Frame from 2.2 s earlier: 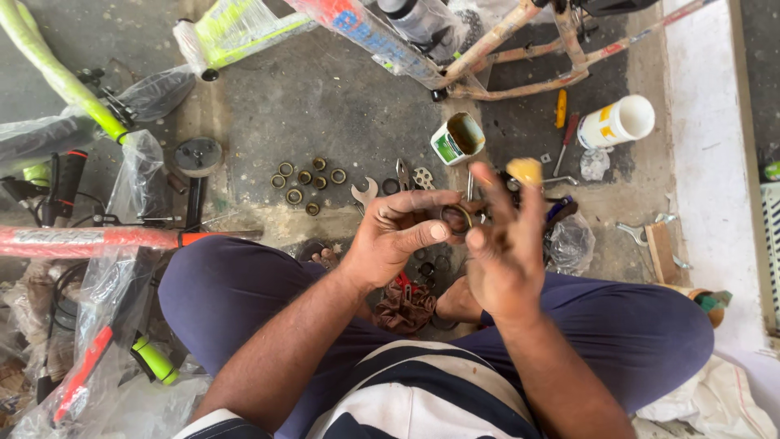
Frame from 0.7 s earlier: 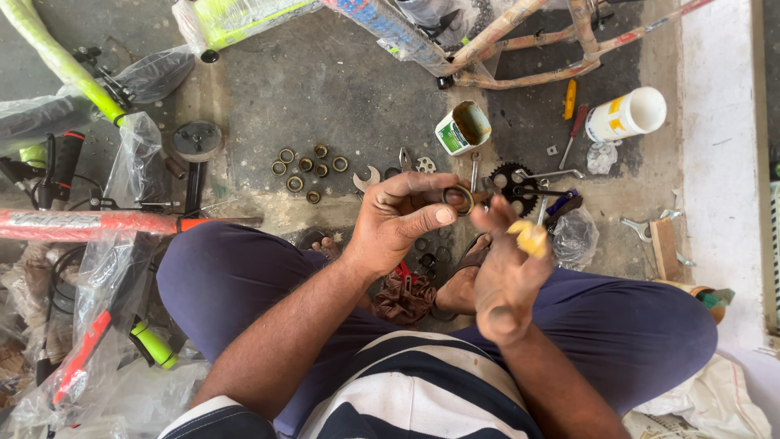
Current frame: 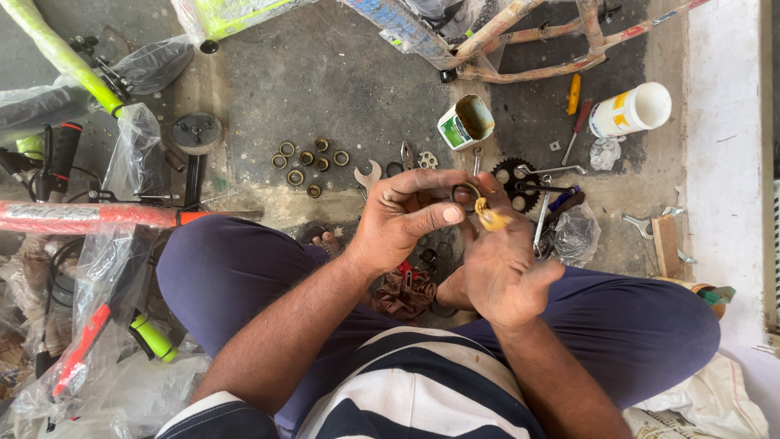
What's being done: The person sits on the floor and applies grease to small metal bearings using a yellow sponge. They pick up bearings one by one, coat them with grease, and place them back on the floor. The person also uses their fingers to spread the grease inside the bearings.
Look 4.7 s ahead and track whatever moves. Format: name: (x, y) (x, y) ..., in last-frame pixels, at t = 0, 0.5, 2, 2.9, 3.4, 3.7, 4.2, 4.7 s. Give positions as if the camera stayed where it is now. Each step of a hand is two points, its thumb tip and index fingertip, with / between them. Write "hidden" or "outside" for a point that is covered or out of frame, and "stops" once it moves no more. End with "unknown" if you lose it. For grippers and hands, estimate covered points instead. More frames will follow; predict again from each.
left hand: (454, 214)/(461, 177) (454, 204)/(459, 172) (458, 217)/(466, 176) (457, 213)/(465, 173) (459, 214)/(467, 172) (469, 228)/(482, 187) (463, 218)/(465, 177) (460, 213)/(459, 176)
right hand: (561, 272)/(496, 217) (480, 305)/(537, 212) (486, 246)/(554, 196) (474, 255)/(540, 216) (467, 259)/(528, 224) (463, 260)/(536, 215) (478, 289)/(580, 219) (450, 299)/(543, 221)

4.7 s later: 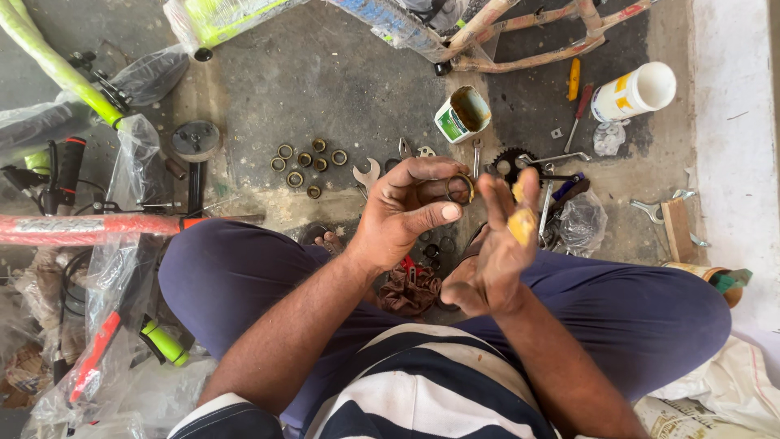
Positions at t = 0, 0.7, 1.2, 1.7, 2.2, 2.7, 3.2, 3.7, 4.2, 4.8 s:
small metal bearing ring: (459, 189) (464, 202) (453, 205) (451, 197) (453, 198) (450, 196) (446, 198) (451, 200) (459, 203) (467, 203)
left hand: (451, 213)/(449, 174) (456, 225)/(452, 181) (440, 213)/(450, 172) (441, 209)/(453, 174) (442, 208)/(454, 174) (441, 208)/(453, 172) (443, 214)/(451, 176) (447, 218)/(449, 182) (453, 218)/(467, 180) (451, 224)/(459, 178)
right hand: (442, 300)/(531, 217) (477, 220)/(522, 151) (468, 253)/(567, 210) (433, 279)/(509, 230) (455, 280)/(521, 208) (439, 276)/(511, 227) (443, 278)/(519, 221) (432, 279)/(497, 227) (469, 294)/(577, 221) (501, 300)/(604, 203)

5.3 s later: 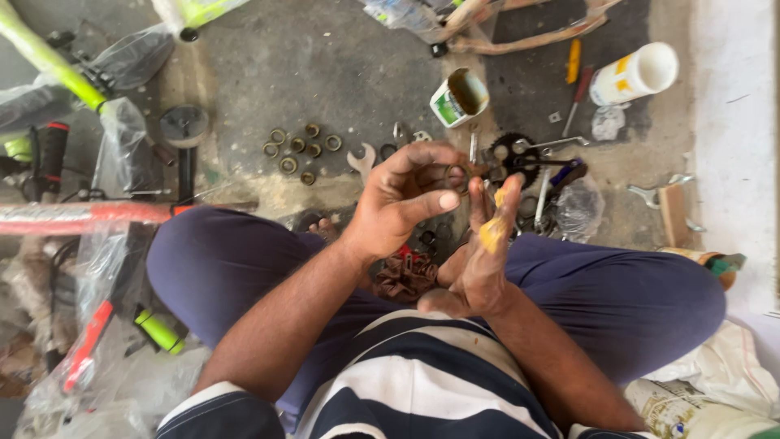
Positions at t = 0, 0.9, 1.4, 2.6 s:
small metal bearing ring: (456, 178) (372, 98) (384, 102) (384, 102)
left hand: (452, 197)/(454, 156) (357, 144)/(344, 124) (420, 235)/(430, 226) (419, 228)/(415, 221)
right hand: (414, 299)/(486, 233) (545, 184)/(633, 109) (626, 197)/(637, 145) (678, 175)/(629, 117)

